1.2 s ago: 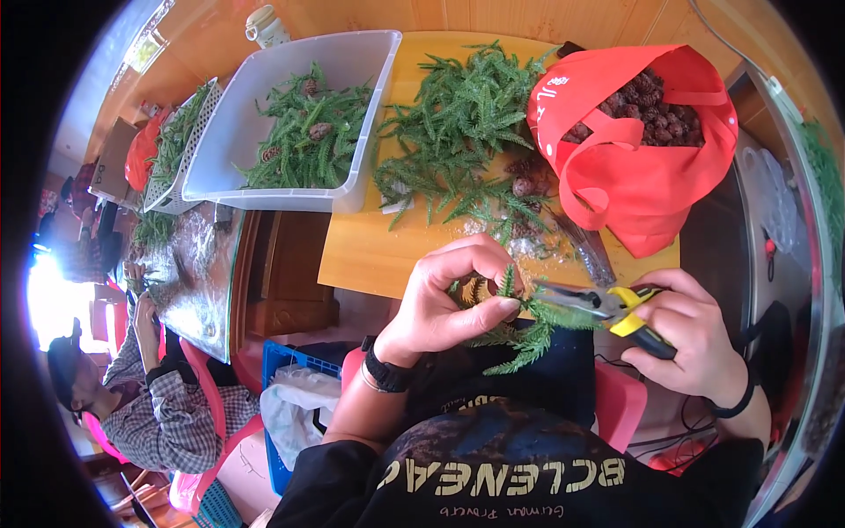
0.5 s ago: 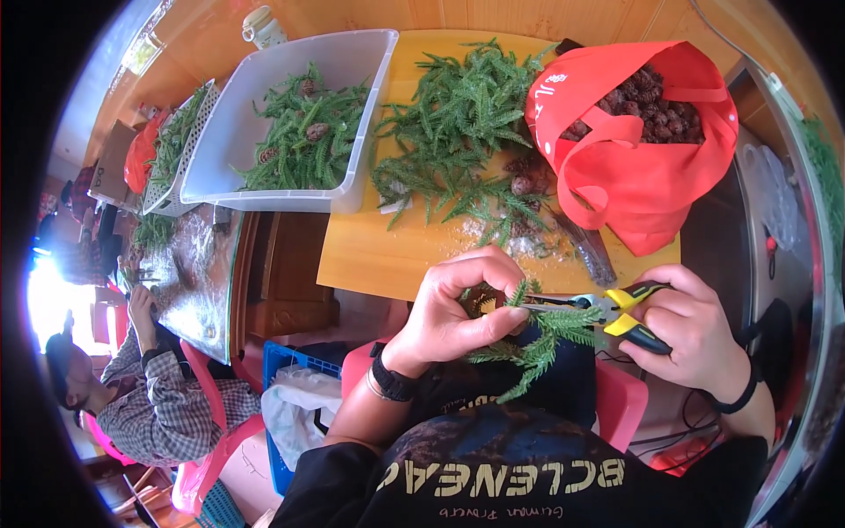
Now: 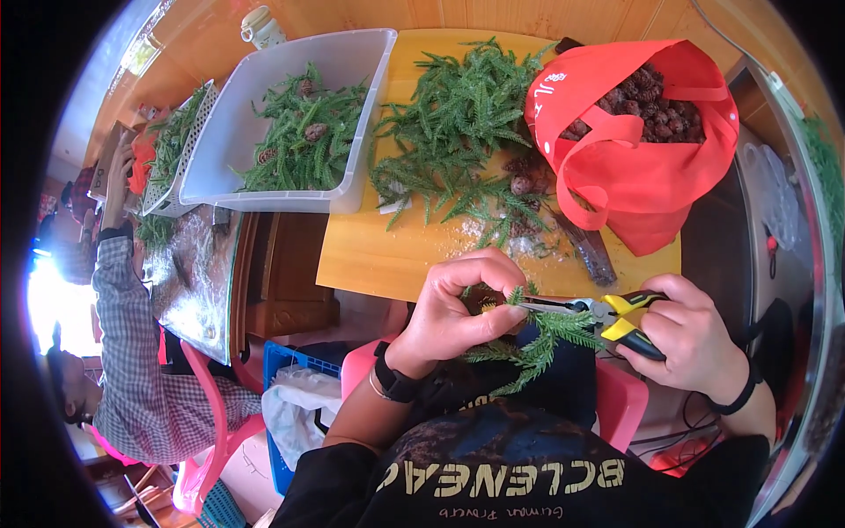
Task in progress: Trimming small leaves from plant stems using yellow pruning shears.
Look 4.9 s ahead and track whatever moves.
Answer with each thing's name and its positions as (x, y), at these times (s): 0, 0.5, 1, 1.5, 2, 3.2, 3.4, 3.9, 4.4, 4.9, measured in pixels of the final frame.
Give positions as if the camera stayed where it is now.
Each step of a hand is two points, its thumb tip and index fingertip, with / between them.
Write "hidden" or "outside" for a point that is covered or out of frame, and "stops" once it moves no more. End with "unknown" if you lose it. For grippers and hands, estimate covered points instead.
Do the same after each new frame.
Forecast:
yellow and black pliers: (606, 318) (604, 316) (606, 313) (609, 310) (616, 305) (610, 304) (608, 305) (608, 310) (620, 257) (569, 237)
green fir sprig with pine cone: (527, 333) (528, 330) (529, 332) (531, 338) (526, 342) (517, 348) (516, 355) (521, 349) (533, 306) (527, 299)
left hand: (519, 315)/(511, 307) (519, 311)/(513, 304) (517, 311)/(513, 302) (522, 315)/(511, 306) (521, 325)/(512, 313) (516, 331)/(506, 318) (514, 340)/(514, 322) (516, 341)/(520, 312) (526, 306)/(533, 266) (522, 298)/(519, 272)
right hand: (627, 349)/(641, 328) (626, 348)/(636, 325) (616, 350)/(628, 322) (624, 350)/(637, 325) (647, 331)/(662, 307) (640, 325)/(653, 300) (636, 324)/(655, 300) (631, 339)/(646, 315) (625, 315)/(621, 284) (555, 302)/(565, 284)

